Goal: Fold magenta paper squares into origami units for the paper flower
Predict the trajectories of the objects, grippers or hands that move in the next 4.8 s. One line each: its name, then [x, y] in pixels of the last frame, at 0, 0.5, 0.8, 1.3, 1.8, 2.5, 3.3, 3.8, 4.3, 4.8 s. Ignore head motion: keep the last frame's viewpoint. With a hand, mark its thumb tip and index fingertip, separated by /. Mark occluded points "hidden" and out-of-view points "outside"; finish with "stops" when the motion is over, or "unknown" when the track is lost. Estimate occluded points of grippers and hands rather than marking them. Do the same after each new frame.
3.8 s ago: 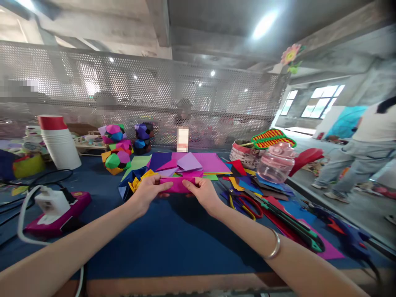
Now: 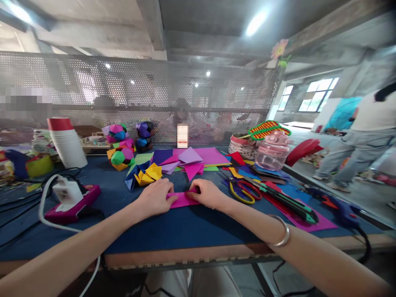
left hand: [175, 197]/[172, 192] [178, 200]/[180, 199] [163, 213]/[188, 204] [162, 216]/[188, 206] [165, 215]/[188, 208] [166, 211]/[186, 211] [166, 213]/[187, 210] [163, 213]/[185, 209] stops
right hand: [187, 194]/[188, 189] [187, 194]/[188, 189] [187, 194]/[188, 189] [187, 193]/[187, 187] [185, 195]/[186, 186] [196, 200]/[195, 184] [192, 214]/[193, 216] [198, 209]/[200, 214] [207, 206]/[210, 213] [199, 210]/[189, 212]

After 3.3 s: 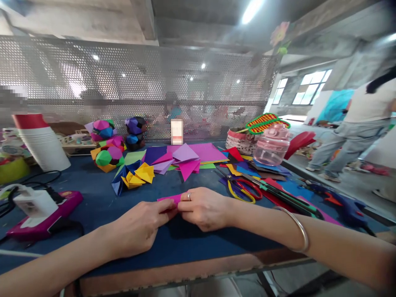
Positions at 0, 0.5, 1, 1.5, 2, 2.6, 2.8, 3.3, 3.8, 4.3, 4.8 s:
left hand: [157, 221]/[182, 215] [153, 221]/[179, 214] [152, 219]/[181, 212] [151, 222]/[180, 212] [142, 226]/[176, 216] [141, 227]/[180, 204] [141, 228]/[175, 208] [124, 237]/[162, 220] [148, 212]/[171, 214] [158, 205]/[178, 213] [153, 208]/[169, 216]
right hand: [187, 219]/[188, 221] [194, 213]/[196, 219] [204, 209]/[208, 216] [195, 215]/[184, 217] stops

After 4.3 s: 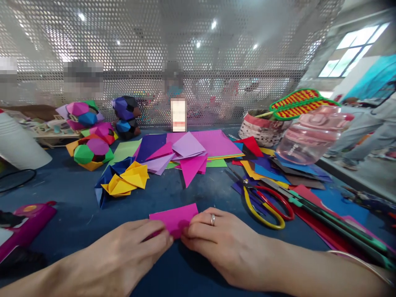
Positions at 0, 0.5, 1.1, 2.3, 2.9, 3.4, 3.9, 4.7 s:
magenta paper square: [174, 222] [173, 223] [174, 224] [175, 222] [175, 224] [175, 224] [175, 226] [172, 284]
left hand: [142, 244]/[174, 247] [134, 251]/[160, 256] [119, 261]/[155, 254] [140, 245]/[171, 248] [131, 246]/[157, 254] [127, 242]/[150, 261] [148, 206]/[163, 207] [175, 291]/[187, 242]
right hand: [197, 249]/[183, 248] [196, 247]/[181, 246] [195, 249]/[183, 247] [197, 249]/[183, 247] [208, 240]/[207, 249] [213, 238]/[215, 247] [189, 234]/[183, 204] [204, 230]/[177, 231]

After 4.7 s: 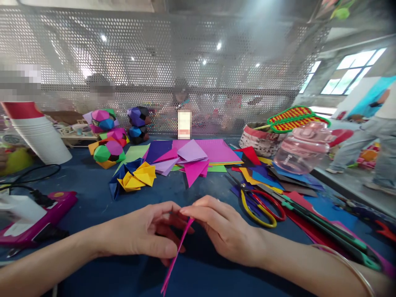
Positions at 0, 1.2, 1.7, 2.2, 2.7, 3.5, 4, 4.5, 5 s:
magenta paper square: [177, 252] [176, 228] [175, 225] [174, 216] [173, 213] [179, 216] [177, 220] [177, 223] [178, 232]
left hand: [180, 253]/[189, 226] [178, 232]/[181, 193] [162, 230]/[177, 191] [171, 216]/[175, 193] [171, 221]/[177, 198] [176, 222]/[182, 209] [176, 223]/[182, 211] [177, 231]/[180, 223] [175, 220]/[176, 222]
right hand: [203, 217]/[182, 212] [172, 218]/[173, 193] [190, 211]/[181, 191] [194, 212]/[193, 177] [189, 228]/[190, 225] [187, 210]/[196, 193] [183, 215]/[195, 223] [182, 217]/[189, 221] [184, 220]/[191, 227]

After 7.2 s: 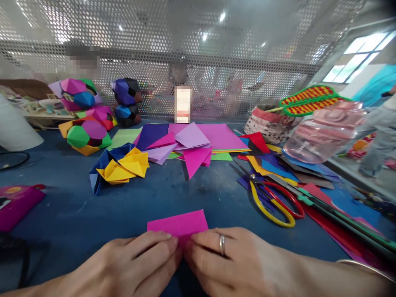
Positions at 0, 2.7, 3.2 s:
right hand: [199, 273]/[194, 276] [209, 274]/[182, 266] [215, 275]/[186, 267]

